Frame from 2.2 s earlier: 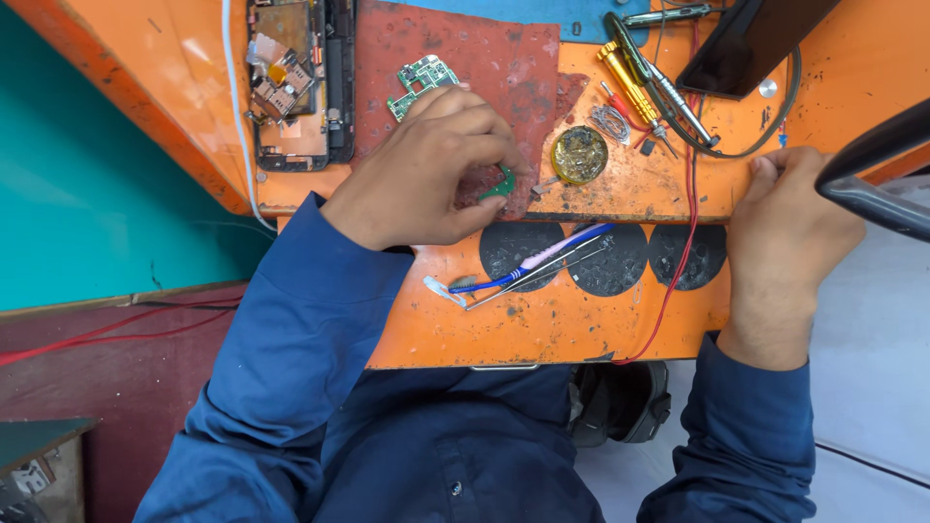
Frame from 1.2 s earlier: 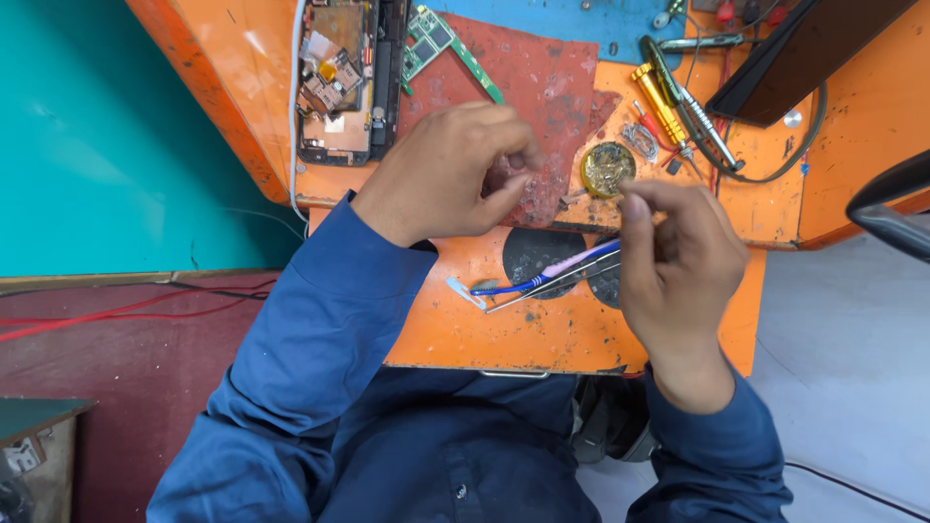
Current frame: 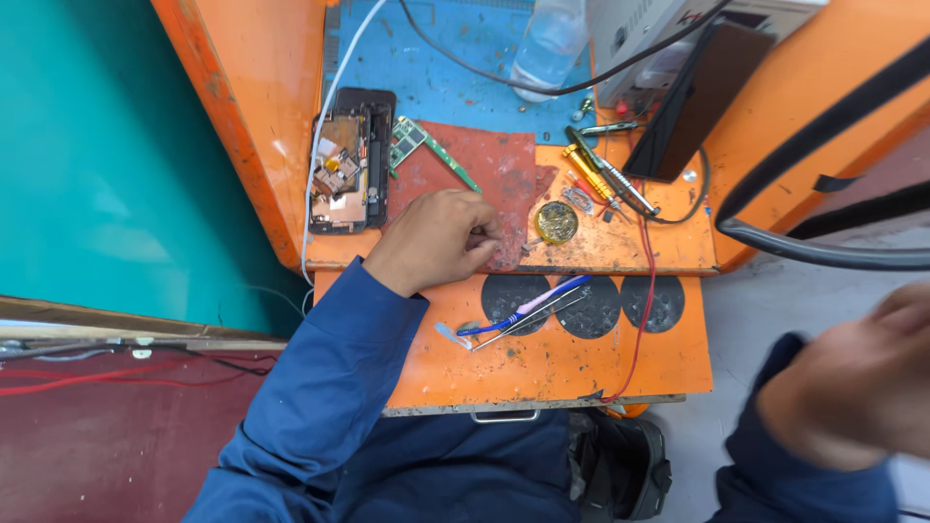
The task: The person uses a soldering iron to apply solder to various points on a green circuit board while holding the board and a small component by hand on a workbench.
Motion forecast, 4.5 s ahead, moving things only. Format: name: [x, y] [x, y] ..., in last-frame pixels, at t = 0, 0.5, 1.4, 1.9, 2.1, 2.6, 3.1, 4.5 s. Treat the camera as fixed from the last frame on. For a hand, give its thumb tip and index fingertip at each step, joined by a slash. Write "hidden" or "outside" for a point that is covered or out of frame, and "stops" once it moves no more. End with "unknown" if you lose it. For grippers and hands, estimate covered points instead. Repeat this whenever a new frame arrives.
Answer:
yellow-handled soldering iron: hidden hidden [728, 374] [635, 242] [621, 242] [621, 249] [614, 257] [594, 254]
left hand: [491, 250]/[485, 237] [488, 257]/[480, 244] [480, 247]/[463, 235] [487, 250]/[482, 230] [490, 247]/[483, 231] [485, 249]/[484, 237] [486, 253]/[480, 245] [482, 244]/[484, 237]

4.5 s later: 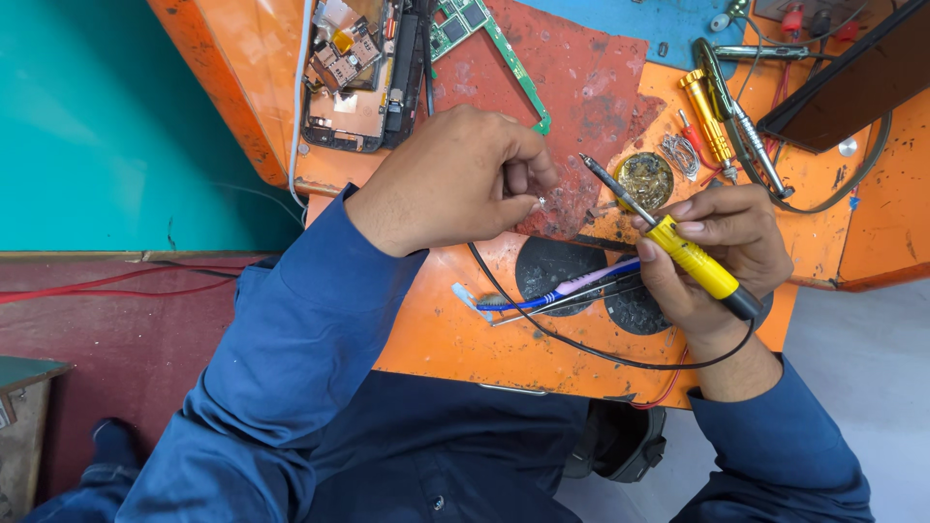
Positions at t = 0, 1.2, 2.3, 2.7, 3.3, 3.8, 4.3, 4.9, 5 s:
green circuit board: [484, 23] [484, 23] [484, 23] [484, 23] [484, 23] [484, 23] [484, 23] [571, 126] [604, 140]
yellow-handled soldering iron: [677, 245] [642, 270] [640, 270] [640, 269] [649, 268] [701, 235] [620, 179] [656, 219] [666, 237]
small silver component: [541, 202] [533, 202] [532, 202] [532, 203] [534, 200] hidden hidden [569, 213] [561, 200]
left hand: [527, 201]/[533, 191] [524, 200]/[525, 192] [520, 197]/[524, 192] [523, 200]/[524, 192] [520, 197]/[524, 190] [523, 194]/[516, 186] [515, 150]/[505, 141] [555, 224]/[546, 209] [552, 214]/[541, 202]
right hand: [648, 234]/[687, 228] [610, 263]/[650, 249] [610, 263]/[650, 248] [612, 259]/[650, 248] [620, 261]/[656, 247] [681, 242]/[700, 196] [573, 171]/[602, 134] [594, 195]/[644, 176] [602, 200]/[653, 198]

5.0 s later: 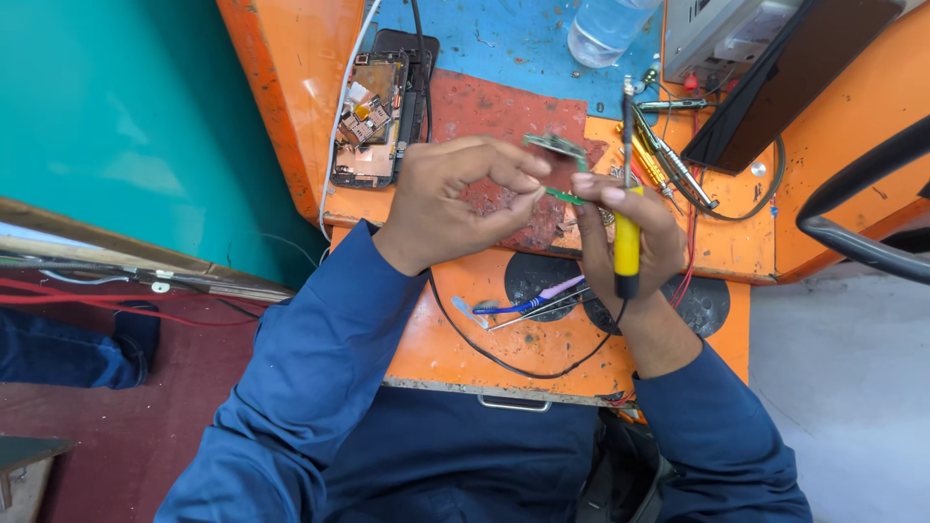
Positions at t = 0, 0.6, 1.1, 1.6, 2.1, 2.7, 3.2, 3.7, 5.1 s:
green circuit board: [570, 155] [628, 127] [633, 128] [636, 126] [633, 127] [632, 121] [625, 124] [566, 119] [562, 130]
yellow-handled soldering iron: [628, 218] [639, 236] [639, 245] [636, 239] [639, 236] [638, 232] [639, 228] [754, 146] [849, 82]
small silver component: [542, 189] [565, 197] [565, 203] [565, 199] [564, 198] [561, 197] [560, 199] hidden hidden
left hand: [537, 202]/[528, 191] [550, 218]/[555, 199] [552, 221]/[554, 206] [557, 218]/[554, 201] [552, 210]/[553, 197] [554, 217]/[552, 196] [551, 212]/[552, 195] [540, 182]/[541, 171] [538, 188]/[539, 174]
right hand: [576, 201]/[611, 186] [595, 207]/[623, 218] [587, 218]/[620, 230] [589, 212]/[619, 227] [589, 211]/[624, 221] [590, 209]/[625, 218] [586, 208]/[624, 214] [678, 145]/[766, 111] [761, 109]/[877, 75]

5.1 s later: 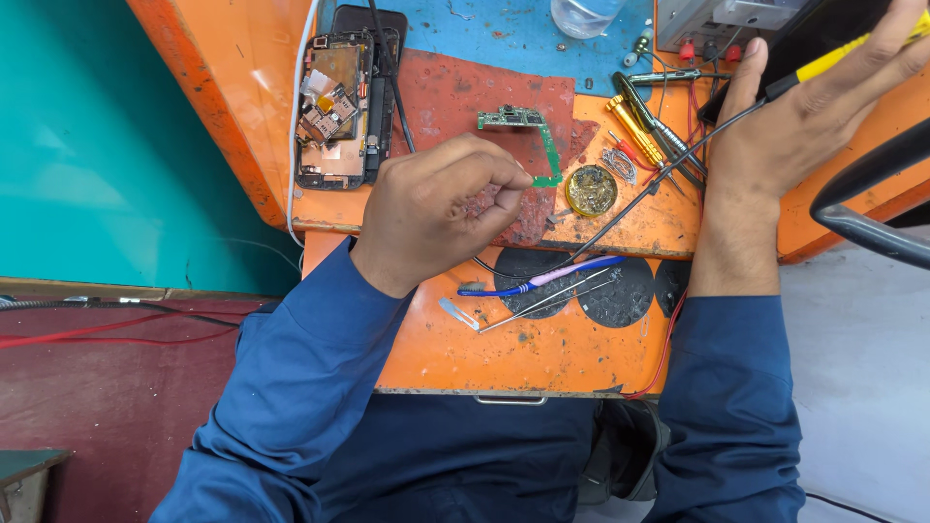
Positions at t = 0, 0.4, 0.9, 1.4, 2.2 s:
yellow-handled soldering iron: [850, 52] [853, 59] [858, 66] [856, 70] [656, 181]
left hand: [516, 194]/[515, 179] [514, 191]/[512, 180] [515, 191]/[513, 182] [511, 191]/[513, 181] [508, 176]/[510, 161]
right hand: [754, 85]/[882, 44] [750, 90]/[886, 66] [750, 89]/[888, 52] [731, 96]/[896, 53] [579, 181]/[645, 146]

